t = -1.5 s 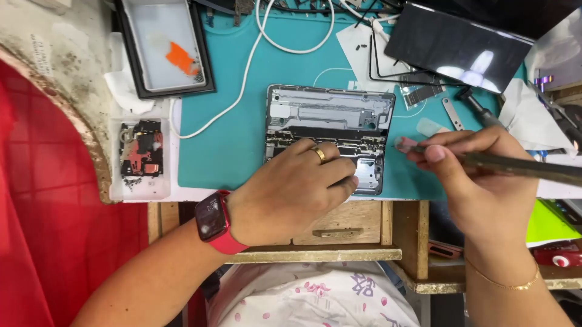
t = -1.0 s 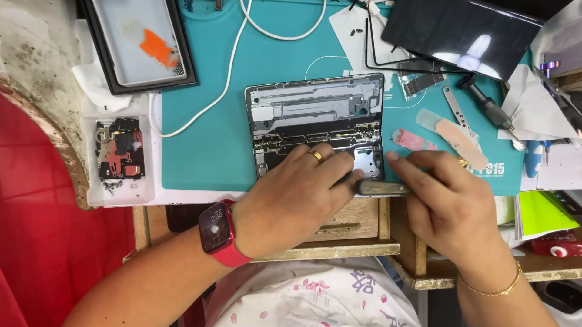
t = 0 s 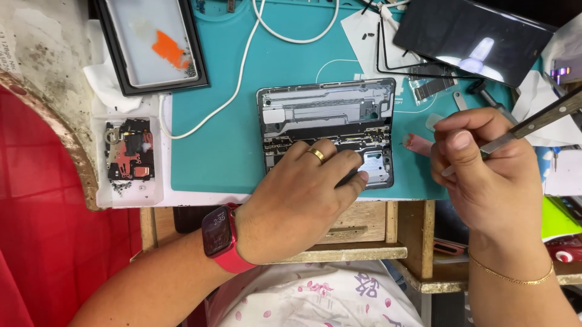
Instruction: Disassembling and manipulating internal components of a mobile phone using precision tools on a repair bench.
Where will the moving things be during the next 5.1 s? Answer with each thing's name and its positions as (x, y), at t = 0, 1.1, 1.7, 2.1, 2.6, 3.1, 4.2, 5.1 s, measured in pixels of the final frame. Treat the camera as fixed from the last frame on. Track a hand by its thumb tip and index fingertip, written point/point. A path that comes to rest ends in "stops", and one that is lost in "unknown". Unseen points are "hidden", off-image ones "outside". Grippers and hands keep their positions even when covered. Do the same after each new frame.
foldable phone chassis: (327, 135) (327, 135) (327, 135) (327, 135) (327, 135) (322, 133) (318, 135) (340, 102)
wooden-handled pry knife: (518, 132) (485, 138) (459, 133) (450, 131) (503, 150) (424, 136) hidden (485, 197)
left hand: (345, 185)/(363, 173) (348, 183)/(361, 172) (350, 180)/(361, 172) (348, 180)/(363, 171) (340, 185)/(347, 179) (343, 194)/(353, 180) (338, 186)/(328, 195) (307, 53)/(297, 69)
right hand: (458, 135)/(442, 131) (415, 136)/(423, 145) (409, 135)/(413, 155) (408, 134)/(419, 149) (498, 153)/(487, 150) (416, 163)/(422, 159) (416, 132)/(423, 124) (415, 175)/(416, 157)

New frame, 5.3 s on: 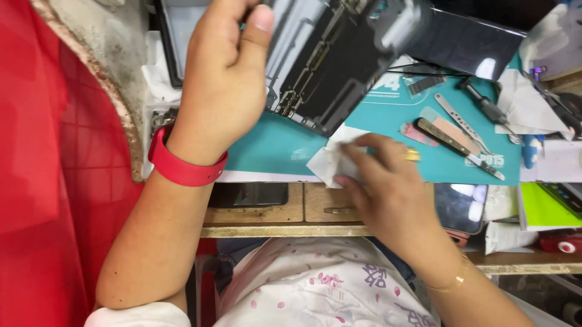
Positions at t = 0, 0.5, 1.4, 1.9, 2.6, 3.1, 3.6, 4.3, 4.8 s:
foldable phone chassis: (332, 55) (316, 57) (351, 99) (360, 114) (355, 116) (359, 113) (356, 113) (354, 112) (350, 113)
white wiping cloth: (335, 158) (536, 140) (490, 130) stops
left hand: (260, 8)/(269, 15) (245, 39)/(263, 27) (318, 93)/(328, 88) (330, 109)/(340, 98) (328, 116)/(338, 82) (327, 111)/(339, 87) (327, 113)/(338, 83) (327, 109)/(337, 100) (323, 106)/(333, 101)
right hand: (340, 177)/(341, 146) (562, 141)/(564, 140) (512, 119)/(520, 109) (389, 81)/(394, 81) (392, 87)/(388, 94) (389, 101)/(437, 80) (388, 107)/(411, 81) (385, 104)/(423, 71) (378, 107)/(394, 93)

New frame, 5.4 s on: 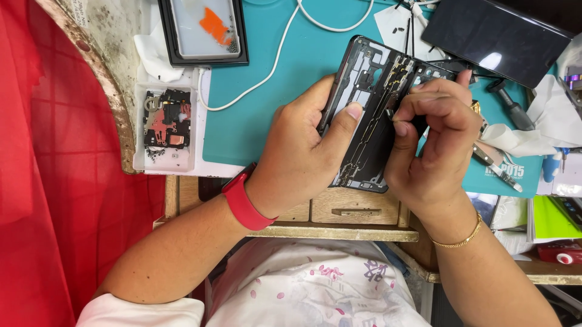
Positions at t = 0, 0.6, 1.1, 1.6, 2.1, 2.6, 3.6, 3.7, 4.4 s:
foldable phone chassis: (378, 114) (373, 113) (365, 111) (364, 111) (363, 112) (363, 112) (346, 134) stops
thin black adhesive strip: (380, 141) (373, 138) (366, 150) (366, 166) (367, 181) (369, 193) (433, 187) (421, 181) (370, 170)
thin black adhesive strip: hidden hidden (356, 105) (355, 106) (354, 107) (350, 109) (347, 125) (346, 125) (342, 128)
left hand: (355, 103)/(355, 115) (346, 99)/(344, 113) (338, 94)/(339, 108) (336, 95)/(338, 107) (335, 95)/(339, 106) (333, 92)/(341, 101) (368, 105)/(378, 77) (369, 101)/(376, 81) (325, 177)/(335, 152)
right hand: (407, 119)/(420, 114) (399, 136)/(401, 136) (396, 173)/(408, 179) (394, 195)/(411, 203) (396, 215)/(410, 228) (402, 236)/(416, 252) (484, 211)/(504, 200) (469, 206)/(491, 194) (418, 168)/(437, 156)

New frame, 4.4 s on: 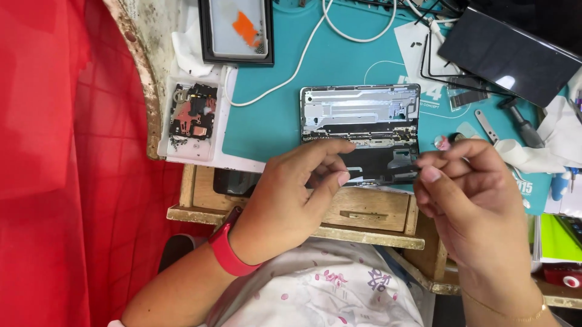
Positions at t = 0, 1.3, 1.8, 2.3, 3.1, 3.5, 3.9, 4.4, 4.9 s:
wooden-handled pry knife: hidden (502, 161) (523, 112) (518, 108) (501, 105) (497, 107) (497, 104) (543, 151) (495, 165)
thin black adhesive strip: (382, 172) (370, 176) stops
thin black adhesive strip: (360, 127) (372, 128) (389, 123) stops
left hand: (340, 173)/(352, 150) (326, 125)/(332, 105) (378, 199)/(392, 165) (367, 191)/(388, 150) (365, 190)/(385, 151) (364, 191)/(385, 150) (365, 190)/(386, 149) (368, 137)/(369, 95) (315, 99)/(330, 58)
right hand: (429, 172)/(448, 162) (530, 195)/(524, 180) (452, 112)/(455, 121) (449, 111)/(455, 121) (449, 111)/(457, 118) (446, 115)/(455, 121) (446, 115)/(456, 120) (551, 193)/(543, 198) (526, 187)/(543, 180)

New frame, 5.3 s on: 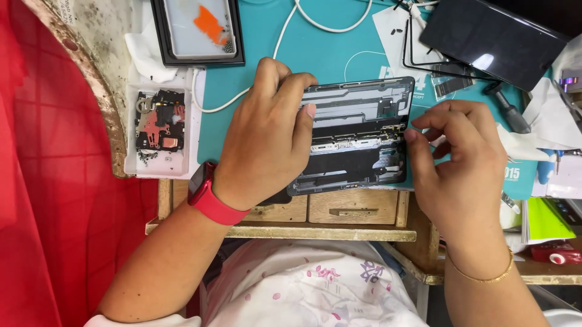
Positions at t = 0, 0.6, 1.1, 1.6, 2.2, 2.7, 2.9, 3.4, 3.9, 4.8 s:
foldable phone chassis: (351, 136) (354, 139) (353, 140) (357, 138) (359, 137) (361, 136) (361, 137) (364, 138) stops
thin black adhesive strip: (355, 128) (356, 131) (360, 131) (362, 130) (365, 130) (368, 129) (368, 128) (371, 131) (371, 133) (367, 135)
left hand: (306, 106)/(311, 83) (307, 108)/(316, 87) (326, 114)/(317, 91) (325, 113)/(316, 91) (328, 119)/(319, 95) (330, 118)/(319, 96) (330, 118)/(319, 97) (333, 122)/(319, 100) stops
right hand: (419, 131)/(417, 127) (414, 130)/(410, 126) (413, 125)/(411, 127) (413, 126)/(416, 122) (418, 121)/(419, 126) (427, 136)/(452, 116) (416, 132)/(449, 115) (427, 124)/(466, 95) (419, 138)/(456, 102) (405, 128)/(454, 112)

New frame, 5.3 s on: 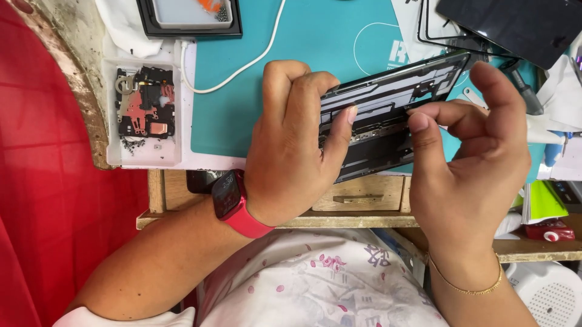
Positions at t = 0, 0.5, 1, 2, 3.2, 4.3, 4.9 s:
foldable phone chassis: (384, 120) (380, 119) (379, 119) (379, 119) (369, 111) (361, 138) (366, 135)
thin black adhesive strip: (382, 118) (380, 116) (376, 117) (368, 126) (338, 186) (357, 102) (365, 98)
left hand: (345, 110)/(331, 83) (344, 108)/(332, 83) (343, 106)/(330, 81) (343, 108)/(328, 82) (329, 98)/(318, 77) (309, 68)/(331, 73) (326, 102)/(336, 79)
right hand: (419, 110)/(475, 72) (422, 112)/(482, 78) (403, 124)/(471, 93) (388, 142)/(437, 116) (358, 228)/(404, 205) (407, 101)/(420, 85) (402, 88)/(452, 81)

